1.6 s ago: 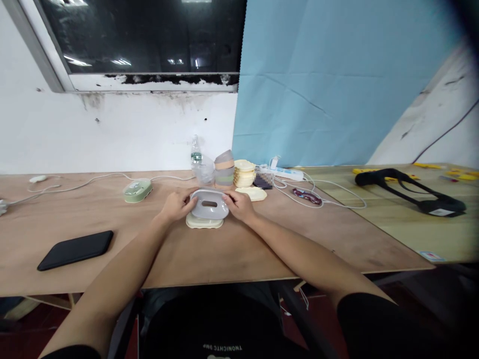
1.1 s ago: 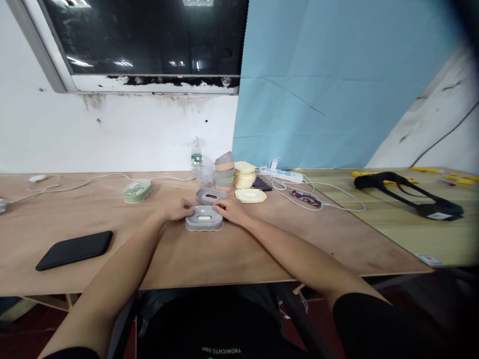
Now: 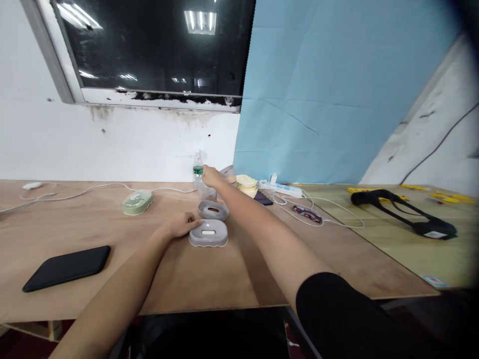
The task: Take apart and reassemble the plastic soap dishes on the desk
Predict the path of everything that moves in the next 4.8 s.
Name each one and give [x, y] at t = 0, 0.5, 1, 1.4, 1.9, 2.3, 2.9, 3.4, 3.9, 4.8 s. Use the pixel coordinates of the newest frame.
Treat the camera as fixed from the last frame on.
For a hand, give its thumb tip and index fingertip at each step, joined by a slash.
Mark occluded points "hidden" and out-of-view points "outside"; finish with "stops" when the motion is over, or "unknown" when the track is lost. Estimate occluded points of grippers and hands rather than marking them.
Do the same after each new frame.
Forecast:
grey soap dish tray: [208, 232] [208, 232] [208, 232] [208, 232] [208, 232] [208, 232] [209, 236] [210, 240] [207, 235] [174, 205]
cream soap dish base: [208, 242] [208, 242] [208, 242] [208, 242] [208, 242] [208, 242] [213, 248] [213, 252] [210, 247] hidden
clear soap dish lid: [204, 183] [203, 183] [200, 173] [211, 204] [210, 216] [208, 225] [210, 231] [210, 232] [207, 229] [173, 201]
left hand: [202, 221]/[194, 226] [202, 221]/[194, 227] [201, 215]/[196, 215] [201, 206]/[196, 191] [199, 211]/[188, 225] [199, 217]/[186, 229] [208, 224]/[208, 222] [208, 235]/[209, 222] [205, 230]/[207, 217] [176, 216]/[167, 197]
right hand: [204, 175]/[202, 170] [206, 183]/[203, 179] [200, 170]/[204, 171] [228, 207]/[228, 210] [223, 216]/[229, 229] [220, 222]/[229, 235] [223, 219]/[230, 231] [224, 233]/[232, 232] [221, 226]/[230, 232] [220, 231]/[223, 231]

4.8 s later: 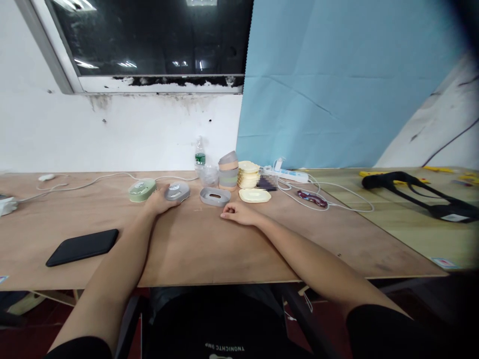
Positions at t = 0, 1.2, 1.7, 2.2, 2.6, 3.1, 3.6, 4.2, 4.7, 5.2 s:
grey soap dish tray: [177, 192] hidden hidden hidden [139, 183] stops
clear soap dish lid: [176, 188] hidden hidden hidden [138, 178] stops
grey soap dish tray: [215, 196] [215, 196] [215, 196] [215, 196] [215, 196] [206, 198] [194, 189] [209, 195] [209, 201] [209, 206]
cream soap dish base: [254, 195] [254, 195] [254, 195] [254, 195] [248, 196] [235, 191] [208, 214] stops
right hand: [221, 216]/[225, 216] [221, 216]/[224, 217] [221, 216]/[224, 217] [238, 198]/[241, 197] [235, 198]/[238, 195] [240, 188]/[241, 193] [231, 199]/[231, 196] [219, 204]/[221, 190] [222, 197]/[229, 208] [219, 202]/[229, 207]

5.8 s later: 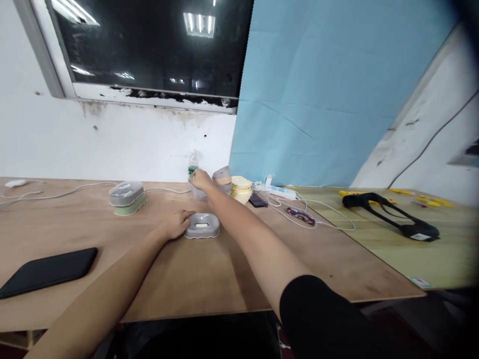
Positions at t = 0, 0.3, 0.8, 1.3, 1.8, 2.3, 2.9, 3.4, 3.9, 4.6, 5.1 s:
clear soap dish lid: [198, 186] [195, 188] [193, 190] [188, 195] [214, 210] [211, 212] [205, 216] stops
right hand: [190, 179]/[192, 176] [190, 184]/[193, 180] [190, 188]/[194, 186] [192, 199]/[194, 193] [223, 216]/[226, 211] [220, 214]/[222, 219] [219, 216]/[224, 230] [216, 223]/[221, 231] [215, 228]/[214, 211] [215, 232]/[212, 212] [215, 232]/[212, 213]

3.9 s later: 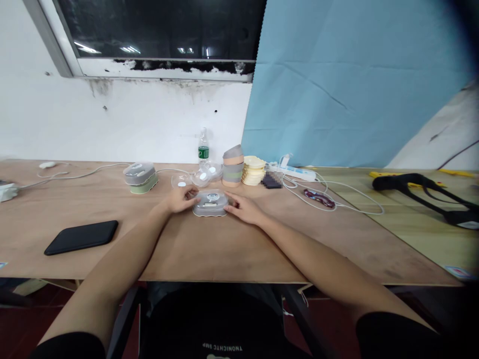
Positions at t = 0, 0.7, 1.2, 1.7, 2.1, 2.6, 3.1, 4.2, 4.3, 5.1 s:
grey soap dish tray: [210, 205] [211, 205] [211, 205] [212, 201] [172, 163] [129, 162] [136, 166] stops
clear soap dish lid: [211, 198] [212, 199] [212, 199] [213, 196] [172, 160] [128, 157] [134, 160] stops
cream soap dish base: [254, 163] [254, 163] [254, 163] [254, 163] [254, 163] [254, 163] [254, 163] [254, 160] [254, 162] [203, 191]
left hand: [200, 199]/[198, 192] [199, 198]/[200, 192] [199, 197]/[202, 189] [205, 215]/[208, 186] [175, 177]/[155, 157] [140, 168]/[111, 165] [143, 167]/[116, 162] [196, 195]/[191, 183] [195, 195]/[191, 184] [185, 190]/[185, 185]
right hand: [225, 207]/[224, 191] [225, 211]/[222, 192] [225, 211]/[222, 193] [228, 208]/[225, 189] [228, 209]/[226, 195] [228, 210]/[226, 204] [229, 206]/[227, 202] [255, 177]/[257, 171] [255, 177]/[257, 174] [218, 195]/[220, 197]

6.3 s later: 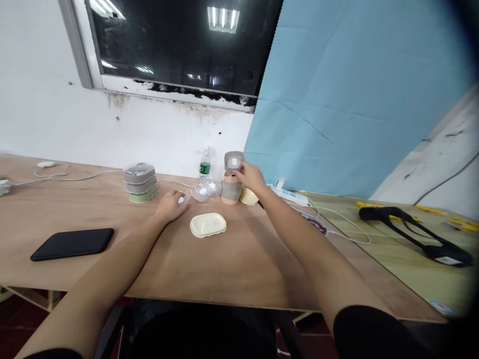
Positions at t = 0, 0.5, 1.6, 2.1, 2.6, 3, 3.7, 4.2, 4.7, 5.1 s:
clear soap dish lid: [183, 197] [179, 197] [179, 197] [181, 197] [190, 186] [210, 201] [205, 216] [205, 216] [201, 212] [173, 199]
grey soap dish tray: [234, 162] [216, 195] [207, 222] [205, 222] [205, 222] [205, 222] [205, 222] [205, 222] [199, 218] [172, 204]
left hand: [189, 203]/[185, 196] [202, 204]/[200, 186] [196, 216]/[196, 216] [184, 209]/[176, 206] [186, 192]/[184, 186] [200, 201]/[198, 187] [197, 210]/[194, 211] [198, 208]/[198, 211] [194, 203]/[195, 207] [166, 194]/[171, 190]
right hand: [234, 172]/[239, 170] [235, 203]/[228, 208] [218, 218]/[230, 227] [218, 217]/[229, 226] [221, 212]/[223, 214] [228, 206]/[225, 203] [218, 208]/[221, 219] [219, 208]/[222, 219] [217, 211]/[223, 221] [222, 211]/[227, 217]

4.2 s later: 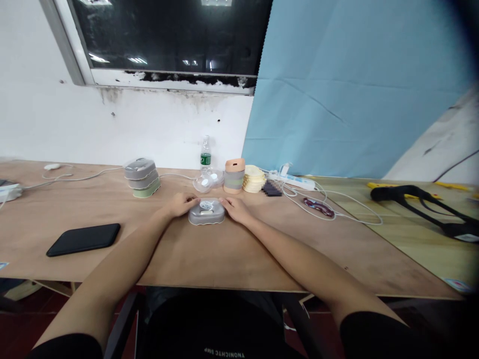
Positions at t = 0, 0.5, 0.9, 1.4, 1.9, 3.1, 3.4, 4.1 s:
clear soap dish lid: [207, 207] [203, 204] [175, 192] [172, 184] [167, 183] [167, 183] [169, 182] [161, 186]
grey soap dish tray: [207, 213] [202, 210] [175, 197] [173, 188] [168, 186] [169, 186] [170, 186] [161, 191]
cream soap dish base: [254, 174] [254, 174] [254, 174] [254, 174] [255, 174] [268, 165] [270, 159] [209, 198]
left hand: [200, 199]/[200, 202] [196, 195]/[197, 199] [168, 188]/[172, 183] [177, 193]/[175, 186] [171, 192]/[169, 184] [174, 192]/[170, 184] [178, 191]/[169, 178] [196, 189]/[195, 183]
right hand: [221, 198]/[225, 209] [220, 201]/[226, 211] [225, 201]/[230, 207] [256, 183]/[257, 179] [255, 182]/[257, 175] [269, 177]/[268, 176] [270, 177]/[268, 175] [227, 200]/[225, 198]

